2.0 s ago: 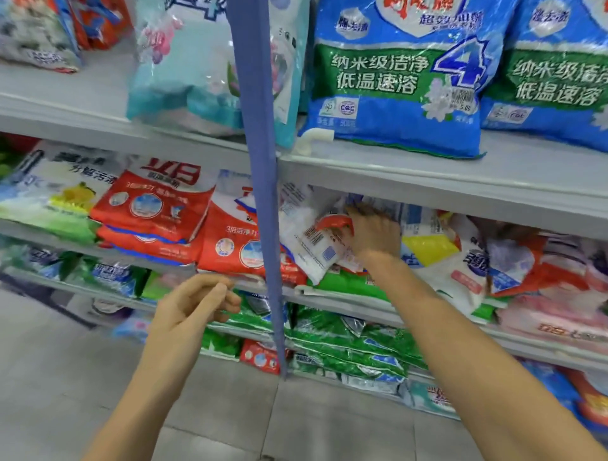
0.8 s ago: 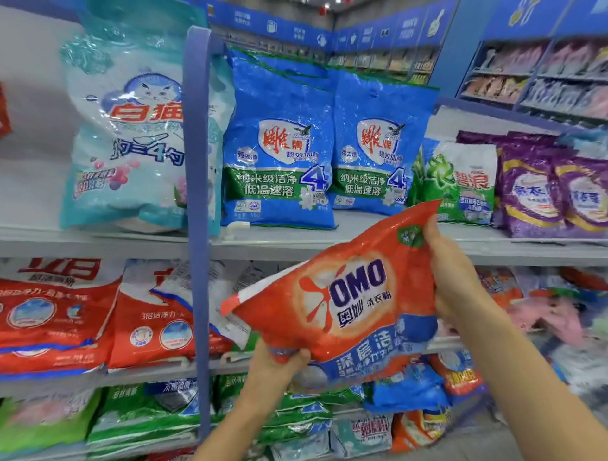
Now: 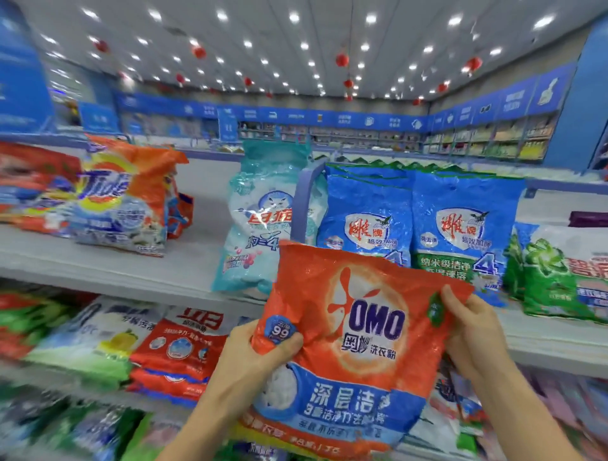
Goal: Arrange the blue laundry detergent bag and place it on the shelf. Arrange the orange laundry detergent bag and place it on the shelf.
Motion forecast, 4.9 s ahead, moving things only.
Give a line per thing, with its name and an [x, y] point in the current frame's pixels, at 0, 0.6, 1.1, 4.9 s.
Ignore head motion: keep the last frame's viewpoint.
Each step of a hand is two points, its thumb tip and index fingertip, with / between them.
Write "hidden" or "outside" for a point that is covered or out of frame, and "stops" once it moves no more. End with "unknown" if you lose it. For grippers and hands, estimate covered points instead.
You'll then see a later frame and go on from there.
orange OMO detergent bag: [351, 352] [60, 380] outside hidden
left hand: [307, 345]/[302, 343] outside outside [300, 391]/[302, 410]
right hand: [434, 288]/[427, 292] [159, 276]/[145, 283] outside unknown

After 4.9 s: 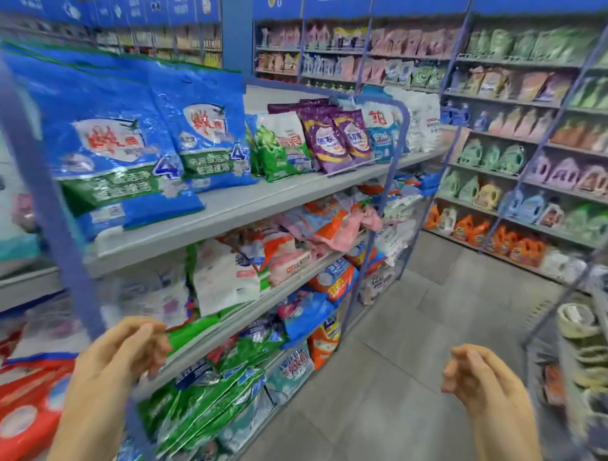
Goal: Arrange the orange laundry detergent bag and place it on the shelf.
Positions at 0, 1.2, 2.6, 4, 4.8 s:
small orange Tide detergent bag: [261, 245] [242, 271] [279, 233] [176, 245] outside
left hand: [150, 327]/[168, 333] [240, 280]/[249, 276] [308, 210]/[297, 207] [230, 249]/[195, 268] outside
right hand: [466, 348]/[450, 357] [276, 277]/[259, 256] [327, 194]/[313, 197] [249, 125]/[253, 125] outside

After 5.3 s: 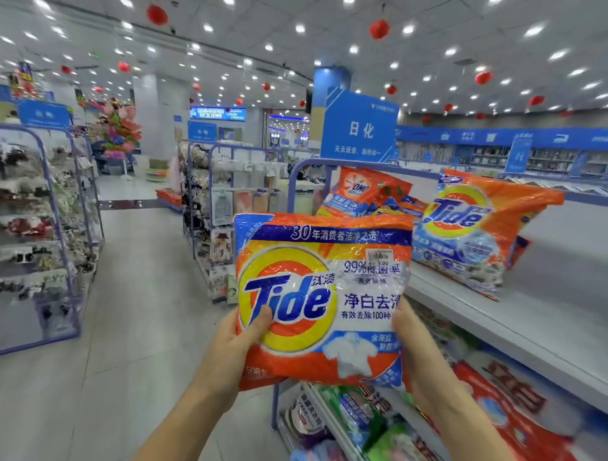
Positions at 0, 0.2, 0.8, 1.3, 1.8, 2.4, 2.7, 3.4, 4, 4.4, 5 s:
small orange Tide detergent bag: [323, 299] [308, 280] [348, 226] [389, 214] [403, 239] [395, 227] stops
left hand: [277, 310]/[280, 304] [261, 278]/[267, 276] [310, 210]/[318, 217] [359, 200]/[362, 198] [373, 215]/[377, 214] [369, 195]/[371, 190] [338, 198]/[340, 196] [362, 275]/[367, 284] [428, 338]/[435, 348] [412, 340]/[420, 347] [473, 424]/[480, 435]
right hand: [385, 314]/[363, 284] [328, 285]/[328, 281] [347, 228]/[351, 228] [383, 213]/[386, 215] [400, 235]/[406, 232] [401, 216]/[400, 214] [388, 224]/[385, 217] [478, 448]/[451, 411] outside outside outside

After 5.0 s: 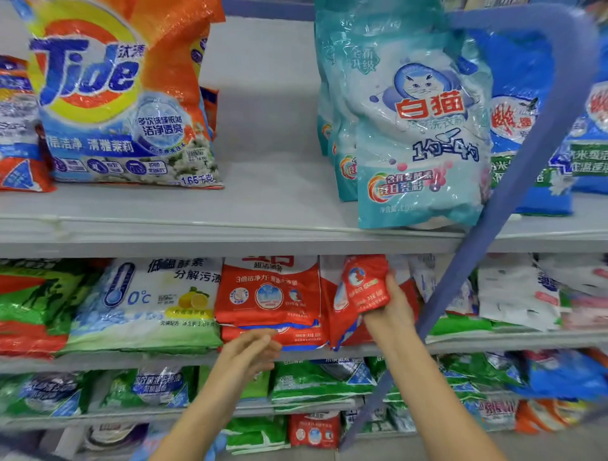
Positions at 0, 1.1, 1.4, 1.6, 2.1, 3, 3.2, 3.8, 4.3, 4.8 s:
red and white Liby detergent bag: [359, 295] [280, 319] [277, 312] [275, 307] [271, 297] [279, 289] stops
red and white Liby detergent bag: [447, 283] [447, 283] [447, 283] [447, 283] [447, 283] [447, 283] [442, 279] [437, 276] [531, 355] [540, 384]
left hand: [271, 340]/[279, 338] [250, 285]/[245, 289] unknown
right hand: [384, 270]/[369, 265] [336, 286]/[326, 299] unknown

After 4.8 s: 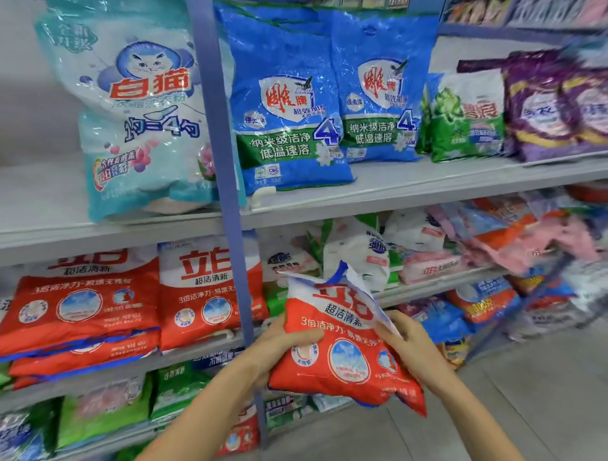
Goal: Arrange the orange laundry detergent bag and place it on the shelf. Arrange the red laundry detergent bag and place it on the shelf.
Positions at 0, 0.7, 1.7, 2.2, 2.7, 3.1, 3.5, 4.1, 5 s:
red and white Liby detergent bag: [344, 340] [336, 350] [349, 294] [277, 268] [219, 295] [225, 299] [218, 292] [207, 293] [207, 293]
green and white soap powder bag: [355, 251] [355, 251] [355, 251] [355, 251] [355, 251] [355, 251] [355, 251] [355, 251] [377, 243]
left hand: [328, 341]/[316, 314] [321, 342]/[315, 302] [308, 299]/[299, 272] [178, 307]/[185, 295] [193, 290]/[182, 282] [206, 279]/[196, 280] [206, 280]/[193, 273] [256, 307]/[269, 288] [328, 321]/[321, 296]
right hand: [371, 324]/[369, 324] [378, 337]/[356, 339] [378, 289]/[362, 291] [293, 237]/[288, 244] [248, 265]/[249, 264] [268, 263]/[266, 262] [326, 284]/[323, 281] [414, 291]/[403, 266] [402, 225]/[395, 222]

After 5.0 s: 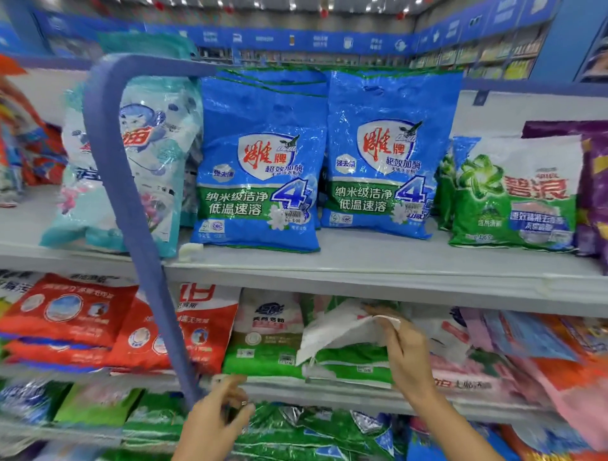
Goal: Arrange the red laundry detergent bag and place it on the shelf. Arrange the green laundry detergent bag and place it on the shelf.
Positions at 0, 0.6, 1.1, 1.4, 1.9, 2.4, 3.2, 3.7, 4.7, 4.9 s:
green and white soap powder bag: [344, 328] [342, 395] [352, 435] [350, 441] [286, 335] [274, 329] stops
white soap powder bag with pink label: [445, 331] [445, 331] [445, 331] [445, 331] [445, 331] [445, 331] [445, 331] [445, 331] [430, 324] [424, 316]
left hand: [256, 406]/[258, 372] [304, 423]/[305, 386] outside/[318, 450] outside/[319, 447] [268, 317]/[255, 294] [239, 360]/[244, 329] [258, 363]/[259, 318] [234, 386]/[253, 332] [350, 374]/[334, 348] [347, 384]/[331, 360]
right hand: [380, 314]/[366, 308] [414, 271]/[408, 316] [444, 312]/[423, 329] [432, 329]/[406, 330] [302, 322]/[328, 312] [295, 339]/[299, 316] [275, 360]/[290, 325] [316, 370]/[325, 338] [457, 366]/[451, 348] [436, 315]/[437, 326]

